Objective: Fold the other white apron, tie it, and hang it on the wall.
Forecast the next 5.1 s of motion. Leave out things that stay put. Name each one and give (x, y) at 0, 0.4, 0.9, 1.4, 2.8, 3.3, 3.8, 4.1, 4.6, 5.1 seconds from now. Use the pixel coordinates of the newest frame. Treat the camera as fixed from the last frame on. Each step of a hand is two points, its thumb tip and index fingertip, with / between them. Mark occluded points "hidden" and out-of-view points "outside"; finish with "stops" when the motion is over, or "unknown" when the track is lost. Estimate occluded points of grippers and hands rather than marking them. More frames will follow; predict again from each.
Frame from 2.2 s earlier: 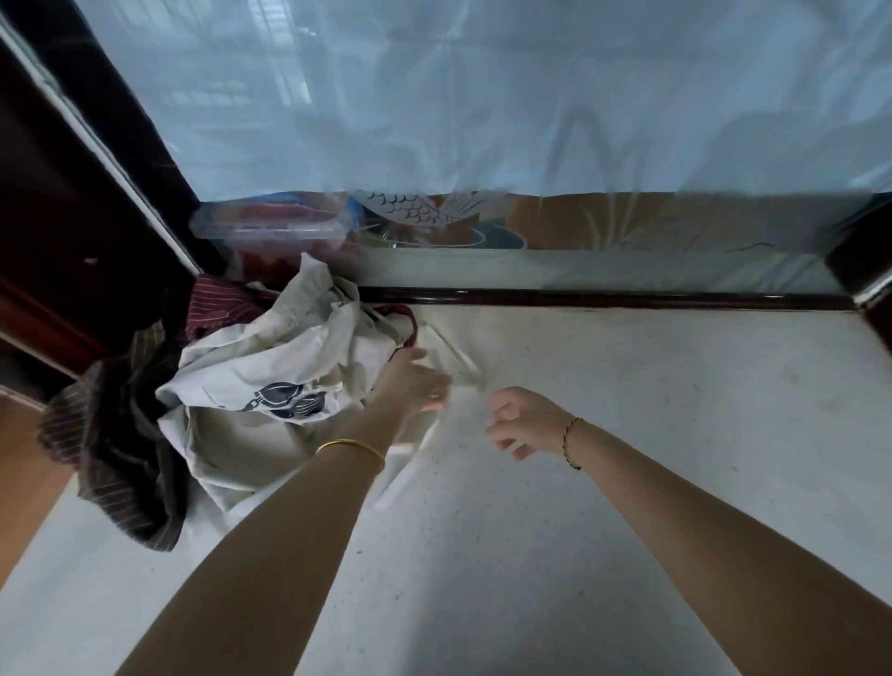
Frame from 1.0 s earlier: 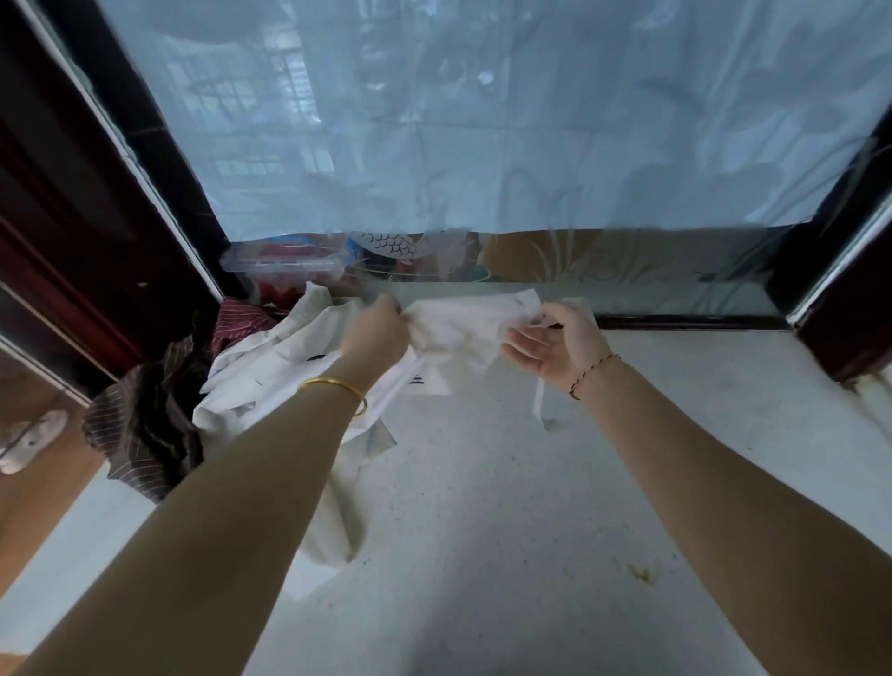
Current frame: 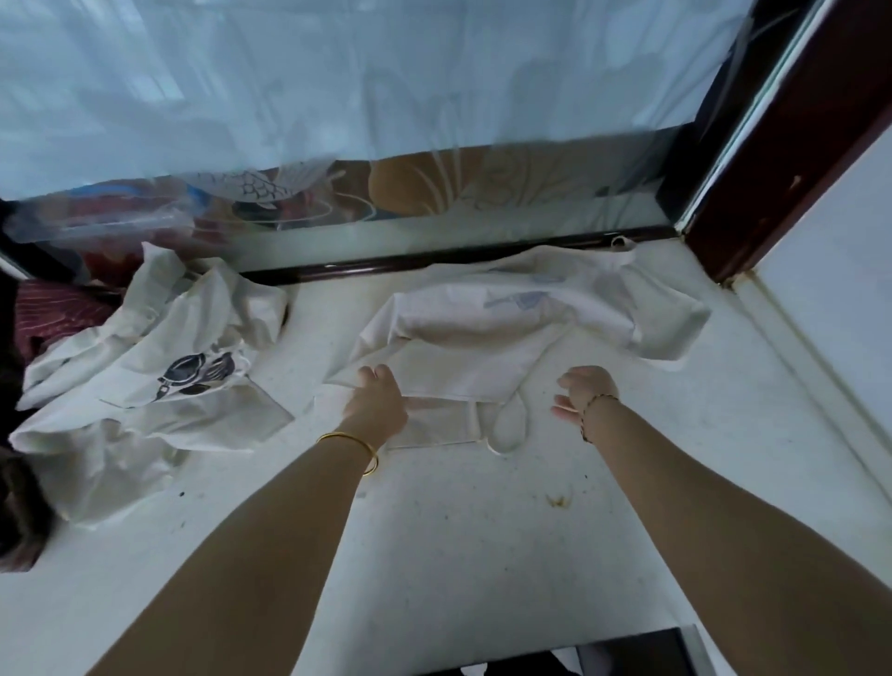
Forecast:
white apron with COOKING and utensil print: (488, 332) (487, 337) (484, 334) (486, 336) (409, 306) (484, 154) (535, 440) (532, 416) (516, 425) (512, 421)
left hand: (395, 411)/(376, 375) (375, 351)/(379, 349) (373, 384)/(371, 353) (374, 382)/(373, 363) (342, 259)/(355, 168) (274, 59)/(294, 20) (356, 511)/(350, 502) (377, 389)/(378, 377) (341, 403)/(348, 379) (356, 390)/(356, 386)
right hand: (560, 384)/(566, 374) (534, 398)/(530, 363) (545, 384)/(537, 341) (549, 388)/(542, 348) (568, 245)/(558, 239) (694, 96)/(719, 46) (668, 461)/(675, 445) (671, 393)/(666, 359) (534, 364)/(504, 341) (546, 370)/(555, 368)

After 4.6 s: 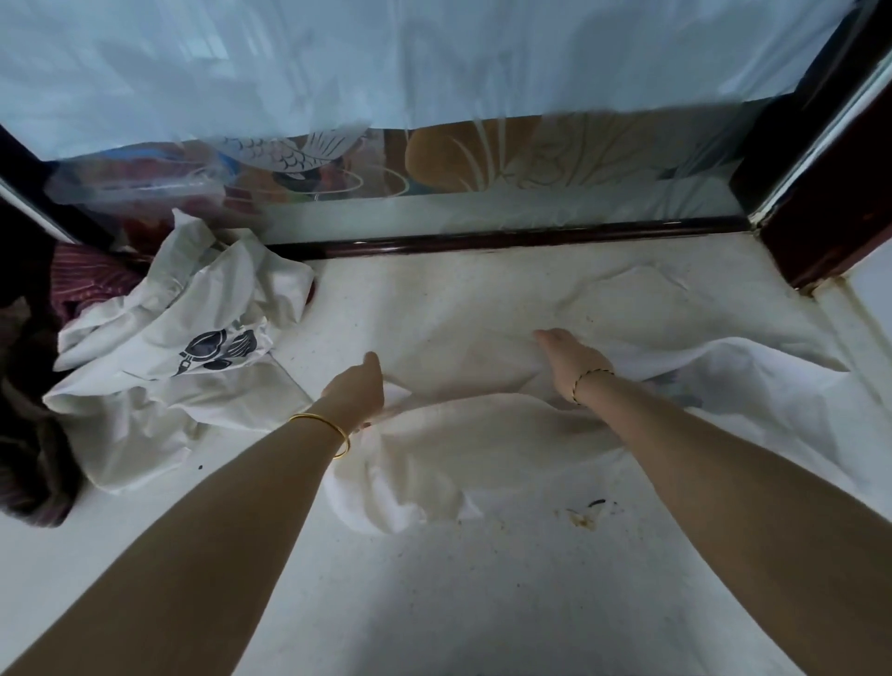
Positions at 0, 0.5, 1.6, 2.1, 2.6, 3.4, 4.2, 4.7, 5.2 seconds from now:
white apron with COOKING and utensil print: (544, 432) (539, 428) (538, 427) (508, 372) (530, 373) (558, 360) (587, 382) (574, 408) (563, 402)
left hand: (360, 392)/(369, 366) (375, 381)/(375, 377) (370, 505)/(370, 503) (352, 333)/(357, 293) (488, 413)/(492, 387) (628, 395)/(634, 377) (636, 434)/(601, 429) (554, 361)/(559, 341) (514, 341)/(521, 325)
right hand: (570, 368)/(538, 338) (582, 375)/(592, 373) (610, 442)/(609, 449) (580, 323)/(589, 272) (667, 386)/(680, 361) (746, 375)/(748, 391) (813, 364)/(821, 341) (702, 386)/(692, 367) (608, 362)/(599, 346)

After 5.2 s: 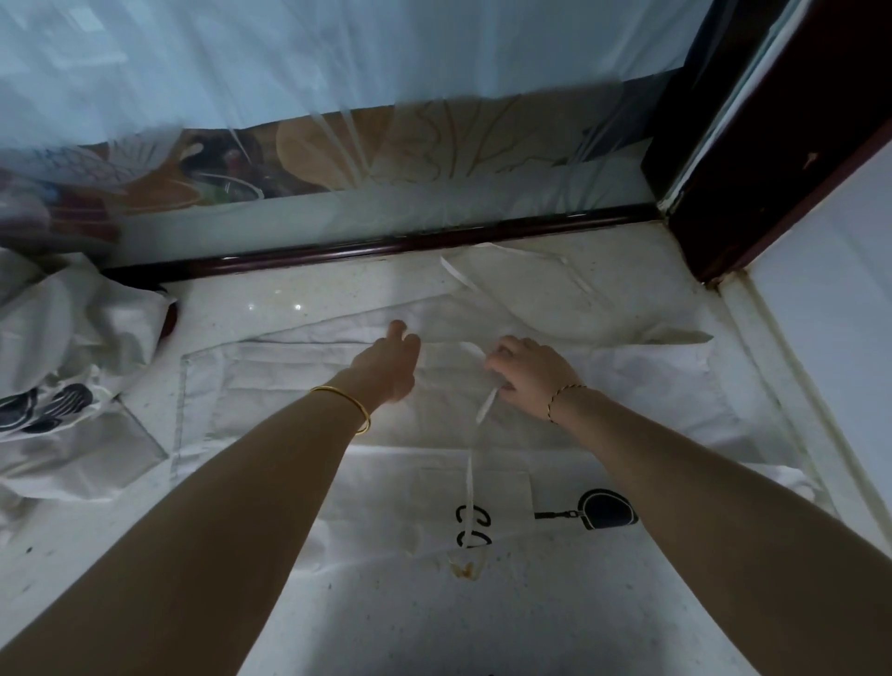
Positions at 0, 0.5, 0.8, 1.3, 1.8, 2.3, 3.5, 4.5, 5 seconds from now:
white apron with COOKING and utensil print: (453, 432) (444, 416) (438, 410) (435, 436) (422, 438) (422, 408) (428, 450) (405, 452) (417, 427)
left hand: (396, 368)/(408, 347) (396, 396)/(394, 346) (388, 402)/(383, 361) (332, 434)/(329, 422) (287, 374)/(286, 362) (267, 344)/(275, 330) (272, 371)/(283, 363) (631, 521)/(635, 465) (592, 411)/(588, 416)
right hand: (499, 384)/(492, 365) (494, 318)/(492, 331) (480, 297)/(483, 326) (528, 262)/(516, 279) (483, 354)/(498, 345) (485, 305)/(496, 305) (490, 344)/(508, 332) (706, 472)/(737, 474) (765, 497)/(776, 505)

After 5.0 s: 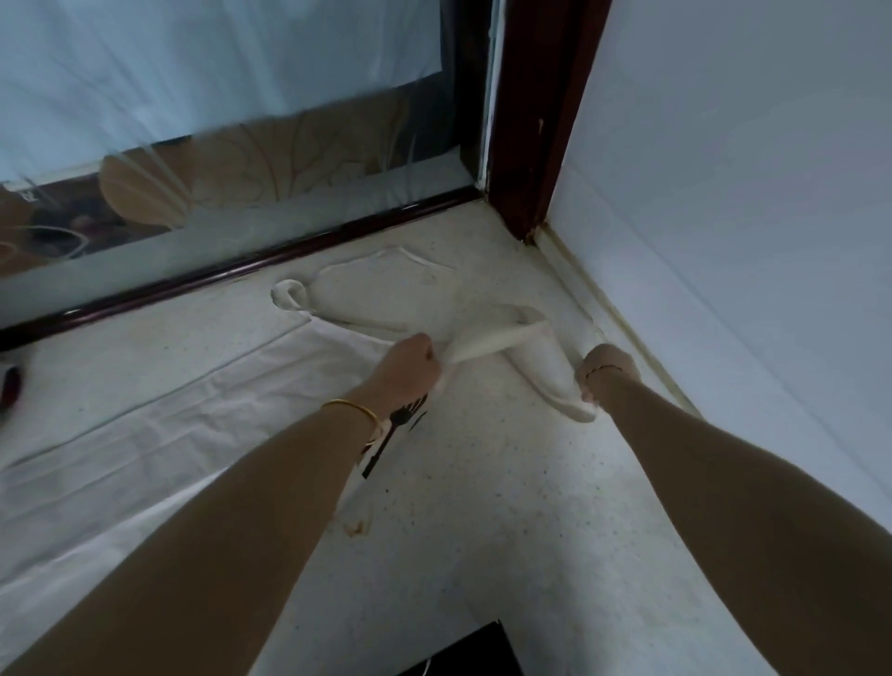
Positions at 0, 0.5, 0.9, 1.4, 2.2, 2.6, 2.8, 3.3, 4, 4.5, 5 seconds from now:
white apron with COOKING and utensil print: (279, 411) (297, 432) (303, 425) (300, 420) (312, 453) (314, 448) (330, 430) (314, 437) (290, 441) (300, 426) (321, 466)
left hand: (432, 357)/(430, 362) (441, 415)/(451, 416) (398, 385)/(410, 360) (391, 375)/(390, 357) (277, 362)/(247, 352) (224, 370)/(214, 373) (227, 366)/(232, 347) (190, 487)/(181, 460) (292, 550)/(294, 515) (210, 554)/(224, 528) (158, 585)/(180, 567)
right hand: (582, 389)/(584, 390) (567, 292)/(552, 255) (509, 363)/(503, 356) (495, 359)/(494, 352) (402, 374)/(407, 376) (411, 354)/(416, 362) (431, 349)/(429, 335) (369, 413)/(372, 377) (329, 524)/(336, 451) (374, 448)/(368, 448) (417, 433)/(410, 443)

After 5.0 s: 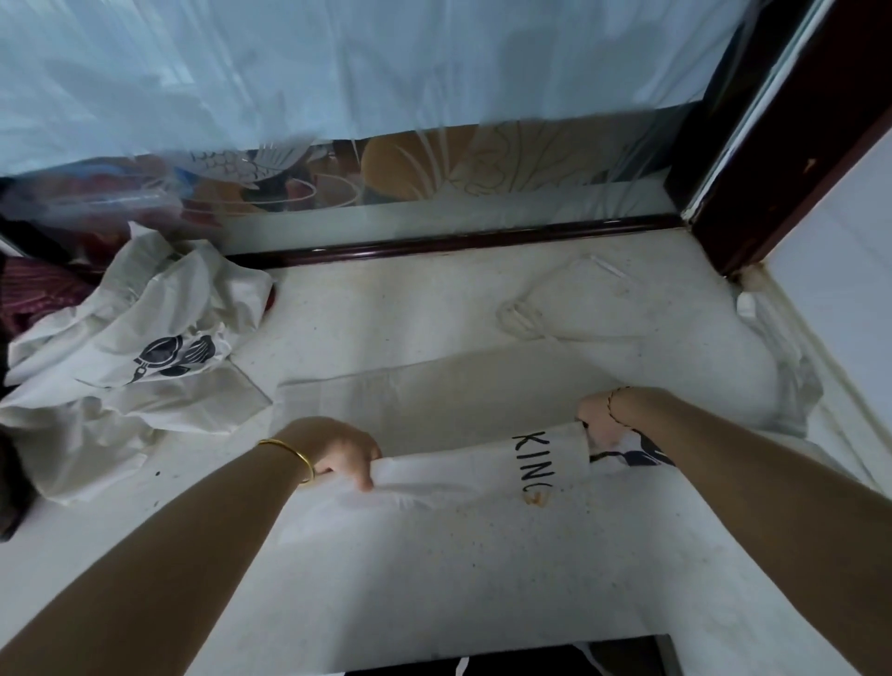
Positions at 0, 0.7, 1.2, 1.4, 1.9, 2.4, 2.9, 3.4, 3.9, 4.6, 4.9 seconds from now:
white apron with COOKING and utensil print: (516, 432) (472, 371) (461, 362) (462, 360) (459, 394) (445, 393) (477, 384) (467, 384) (461, 381) (466, 390) (473, 387)
left hand: (367, 486)/(375, 478) (324, 365)/(319, 371) (310, 346)/(306, 343) (302, 345)/(299, 338) (363, 330)/(369, 328) (504, 397)/(508, 346) (501, 399)/(516, 339) (504, 419)/(527, 338) (510, 418)/(530, 337) (627, 408)/(638, 366) (635, 410)/(641, 366)
right hand: (608, 430)/(607, 436) (536, 341)/(545, 342) (528, 307)/(536, 306) (536, 308)/(541, 303) (531, 348)/(547, 349) (610, 411)/(611, 373) (730, 294)/(715, 300) (629, 382)/(621, 360) (621, 397)/(618, 360) (762, 392)/(790, 410) (773, 375)/(777, 379)

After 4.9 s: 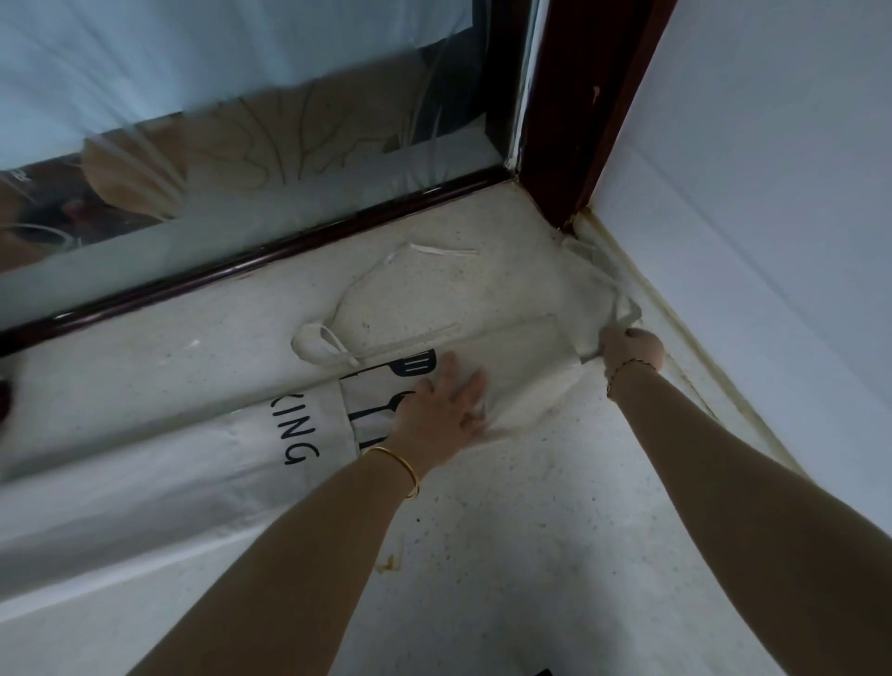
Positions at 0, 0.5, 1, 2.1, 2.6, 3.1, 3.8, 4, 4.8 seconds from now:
white apron with COOKING and utensil print: (293, 449) (288, 451) (297, 458) (315, 459) (324, 456) (326, 453) (289, 459) (285, 462) (326, 459)
left hand: (485, 414)/(483, 361) (482, 413)/(452, 355) (416, 367)/(418, 373) (403, 428)/(380, 414) (293, 470)/(292, 448) (58, 530)/(0, 532) (45, 505)/(35, 498) (52, 491)/(53, 465) (112, 486)/(114, 443)
right hand: (611, 336)/(612, 344) (536, 405)/(529, 398) (516, 392)/(518, 381) (560, 405)/(559, 395) (405, 462)/(411, 463) (163, 507)/(164, 484) (107, 559)/(109, 437) (101, 564)/(111, 448) (174, 479)/(191, 455)

